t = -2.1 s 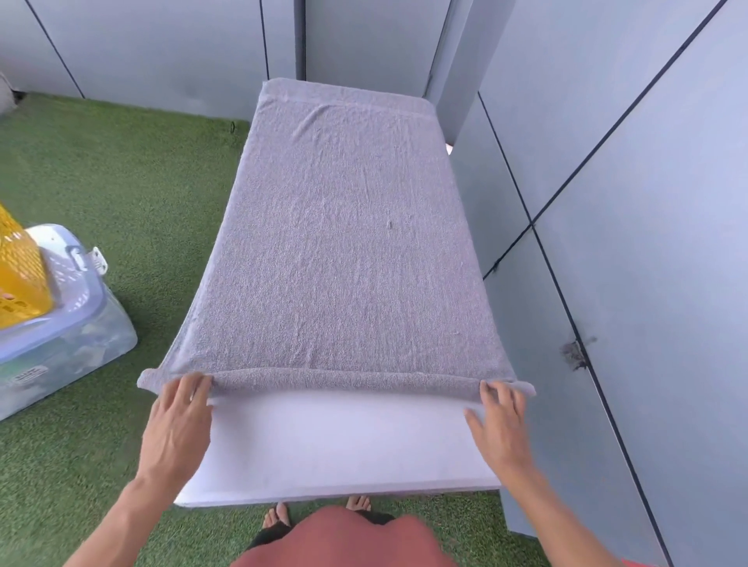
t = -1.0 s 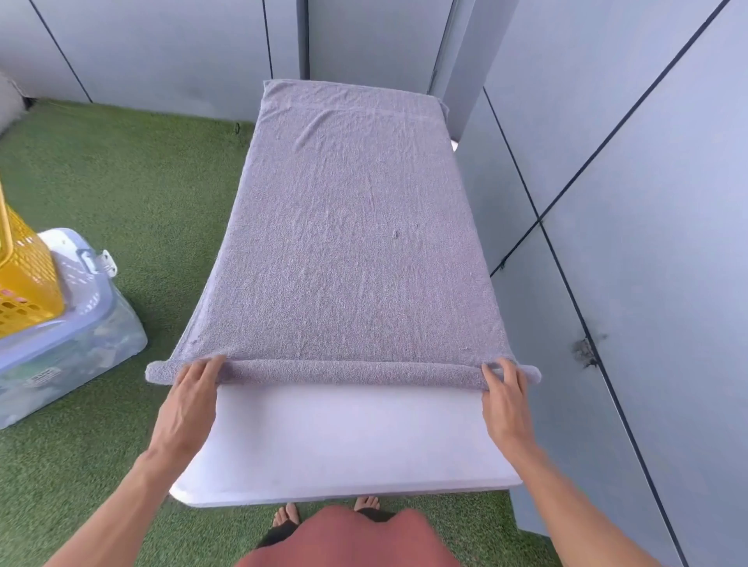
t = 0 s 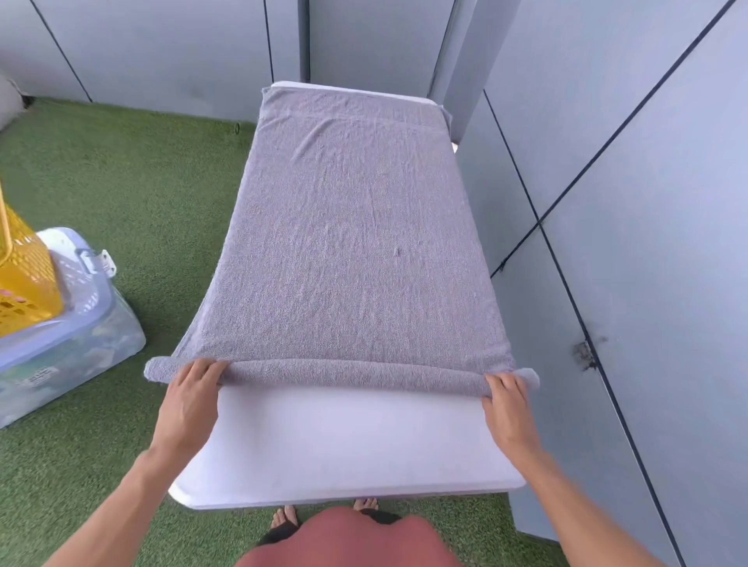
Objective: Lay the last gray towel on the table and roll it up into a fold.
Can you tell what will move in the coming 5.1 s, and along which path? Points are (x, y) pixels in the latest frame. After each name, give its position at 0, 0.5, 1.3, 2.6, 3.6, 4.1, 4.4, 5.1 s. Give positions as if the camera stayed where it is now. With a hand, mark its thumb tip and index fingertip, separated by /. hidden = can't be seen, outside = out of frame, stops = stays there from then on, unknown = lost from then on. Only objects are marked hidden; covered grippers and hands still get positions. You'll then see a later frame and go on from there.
gray towel: (348, 240) (347, 246) (350, 255) (349, 259) (348, 262) (349, 269) (349, 263) (347, 275)
left hand: (207, 399)/(218, 370) (208, 389)/(211, 377) (198, 400)/(211, 388) (210, 426)/(212, 389) (221, 428)/(219, 392) (205, 396)/(221, 381) (213, 398)/(215, 381) (218, 390)/(224, 376)
right hand: (491, 410)/(489, 389) (487, 394)/(497, 377) (489, 407)/(485, 383) (479, 426)/(487, 399) (483, 418)/(488, 385) (489, 401)/(474, 380) (485, 394)/(482, 381) (492, 396)/(478, 373)

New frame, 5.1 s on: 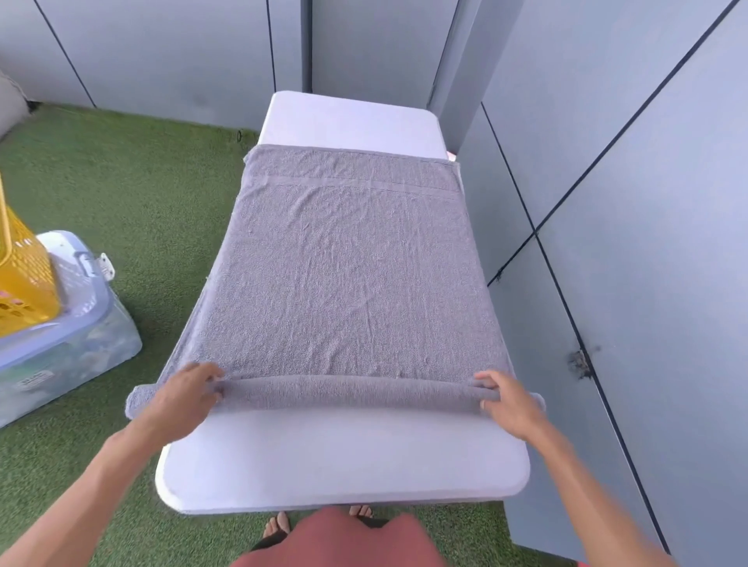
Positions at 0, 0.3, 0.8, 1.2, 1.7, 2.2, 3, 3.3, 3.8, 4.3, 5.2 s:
gray towel: (344, 281) (344, 277) (343, 291) (344, 285) (345, 294) (345, 285) (344, 292) (344, 294) (343, 293) (346, 306) (344, 309)
left hand: (213, 393)/(219, 379) (229, 413)/(221, 383) (212, 411)/(221, 390) (225, 426)/(223, 384) (209, 406)/(233, 386) (217, 413)/(222, 373) (218, 421)/(218, 381) (207, 391)/(225, 374) (218, 415)/(216, 373) (207, 394)/(222, 365) (204, 377)/(215, 360)
right hand: (486, 403)/(472, 380) (464, 421)/(473, 389) (477, 424)/(469, 401) (470, 416)/(478, 393) (478, 412)/(478, 392) (459, 416)/(467, 384) (463, 415)/(468, 383) (474, 395)/(466, 380) (456, 411)/(468, 375) (462, 401)/(463, 384) (463, 375)/(457, 356)

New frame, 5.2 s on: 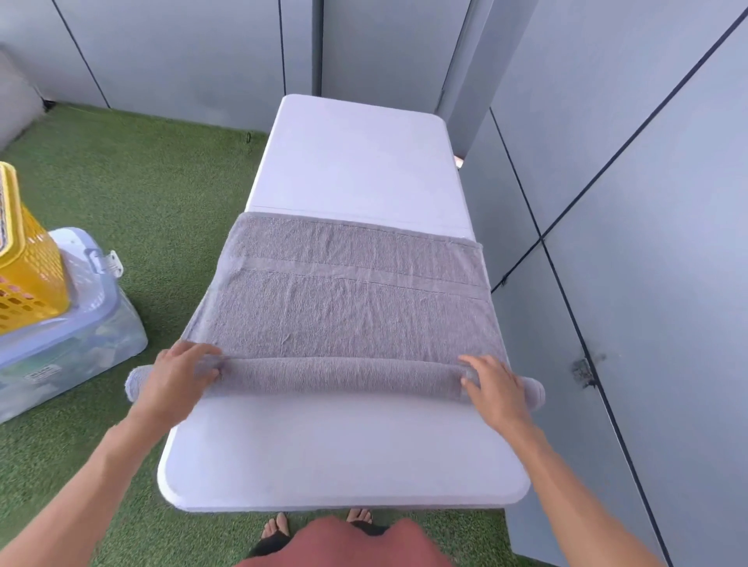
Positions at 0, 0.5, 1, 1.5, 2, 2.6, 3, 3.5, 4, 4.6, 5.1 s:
gray towel: (348, 311) (347, 310) (347, 314) (349, 329) (347, 334) (346, 339) (347, 348) (346, 374) (343, 372) (345, 384) (345, 373)
left hand: (208, 375)/(219, 359) (222, 392)/(226, 366) (228, 403)/(227, 357) (220, 368)/(237, 351) (224, 390)/(234, 361) (241, 396)/(245, 360) (239, 376)/(244, 342) (238, 390)/(249, 359) (242, 397)/(244, 364) (238, 408)/(245, 373) (238, 389)/(238, 358)
right hand: (465, 380)/(460, 361) (457, 397)/(452, 377) (443, 403)/(452, 368) (451, 396)/(452, 379) (436, 398)/(438, 373) (446, 388)/(445, 358) (452, 379)/(457, 353) (457, 407)/(452, 383) (454, 407)/(454, 382) (459, 407)/(459, 381) (463, 386)/(472, 369)

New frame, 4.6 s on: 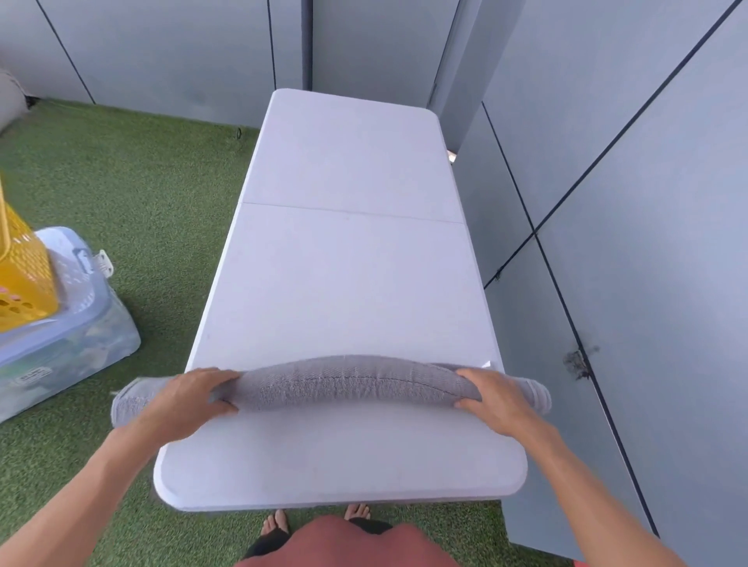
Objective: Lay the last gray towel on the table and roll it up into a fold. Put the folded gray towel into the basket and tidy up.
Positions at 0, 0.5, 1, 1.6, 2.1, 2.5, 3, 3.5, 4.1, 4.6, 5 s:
gray towel: (341, 380) (341, 370) (359, 357) (351, 346) (135, 356) outside outside outside outside outside outside
left hand: (235, 407)/(241, 371) (233, 388)/(233, 357) (352, 374)/(333, 383) (337, 370)/(317, 389) (108, 388)/(80, 373) outside outside outside outside outside outside
right hand: (456, 401)/(455, 375) (459, 380)/(468, 363) (374, 373)/(392, 355) (326, 408)/(382, 352) (119, 407)/(183, 336) outside outside outside outside outside outside

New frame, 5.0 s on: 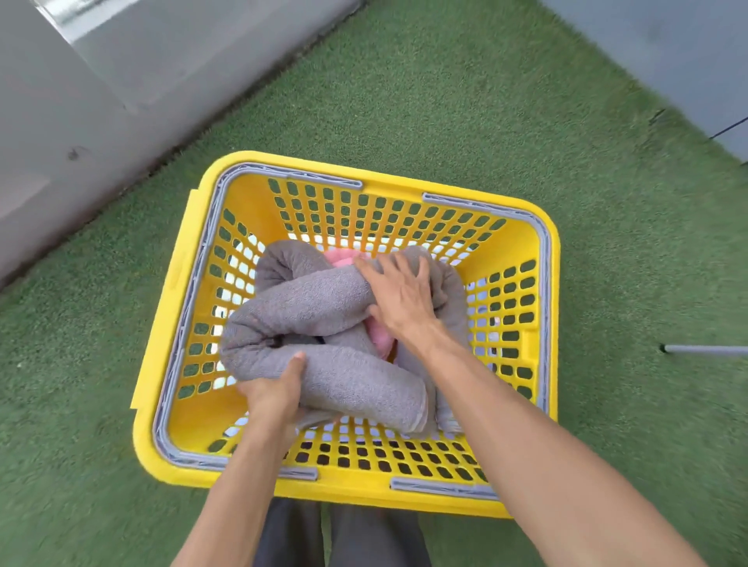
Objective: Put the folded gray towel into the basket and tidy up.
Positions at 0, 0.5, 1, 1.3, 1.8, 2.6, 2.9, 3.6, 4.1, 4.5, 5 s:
gray towel: (321, 345) (441, 330) (448, 331) (380, 310) stops
darker gray towel: (290, 264) (290, 264) (318, 323) (307, 326) (409, 329) (459, 348) (459, 348) (459, 348) (459, 348) (459, 348) hidden
bright pink towel: (376, 333) (376, 333) (376, 333) (376, 333) (376, 333) (336, 334) (328, 337) (330, 323) (448, 337) (464, 327) (464, 327)
salmon pink towel: hidden hidden (335, 263) (335, 263) (335, 263) (335, 263) (335, 263) (335, 263) (335, 263) (335, 263) (324, 311)
left hand: (303, 350)/(263, 372) (412, 304)/(390, 271) (323, 335)/(302, 312) (307, 344)/(281, 348) (391, 351)/(368, 328) (328, 326)/(295, 307) (308, 322)/(290, 312) (312, 309)/(304, 315) (419, 331)/(392, 323) (312, 305)/(306, 311) (329, 327)/(297, 325)
right hand: (372, 306)/(361, 257) (471, 355)/(503, 338) (423, 342)/(442, 312) (332, 350)/(365, 313) (425, 355)/(454, 336) (341, 321)/(386, 290) (354, 317)/(394, 288) (346, 292)/(387, 246) (475, 307)/(519, 262) (326, 308)/(341, 264) (344, 290)/(377, 270)

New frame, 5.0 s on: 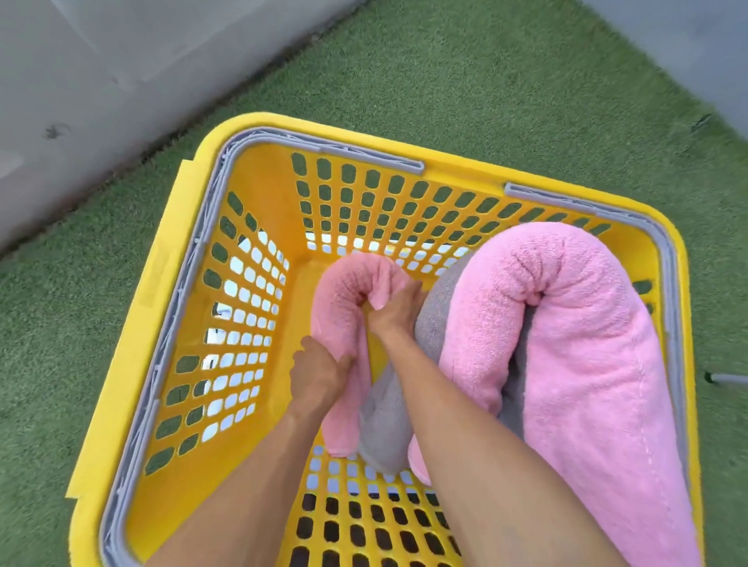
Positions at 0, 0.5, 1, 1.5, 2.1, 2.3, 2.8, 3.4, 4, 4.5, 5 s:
bright pink towel: (555, 374) (555, 374) (555, 374) (555, 374) (555, 374) (555, 374) (555, 374) (555, 374) (555, 374) (601, 390) (579, 405)
salmon pink towel: (348, 333) (330, 332) (332, 326) (330, 327) (330, 334) (327, 340) (329, 355) (351, 359) (350, 358) (353, 372) (353, 372)
left hand: (349, 351)/(309, 346) (320, 347)/(283, 335) (296, 348)/(277, 316) (377, 324)/(408, 310) (361, 367)/(370, 370) (340, 360)/(342, 367) (386, 384)/(400, 338) (320, 371)/(293, 335) (302, 367)/(281, 332) (580, 438)/(496, 380) (522, 413)/(479, 378)
right hand: (371, 304)/(411, 281) (373, 339)/(401, 277) (381, 357)/(392, 285) (391, 376)/(409, 364) (405, 403)/(415, 382) (411, 405)/(419, 391) (422, 419)/(408, 411) (370, 373)/(411, 342) (392, 387)/(390, 346) (589, 437)/(680, 379) (571, 421)/(657, 349)

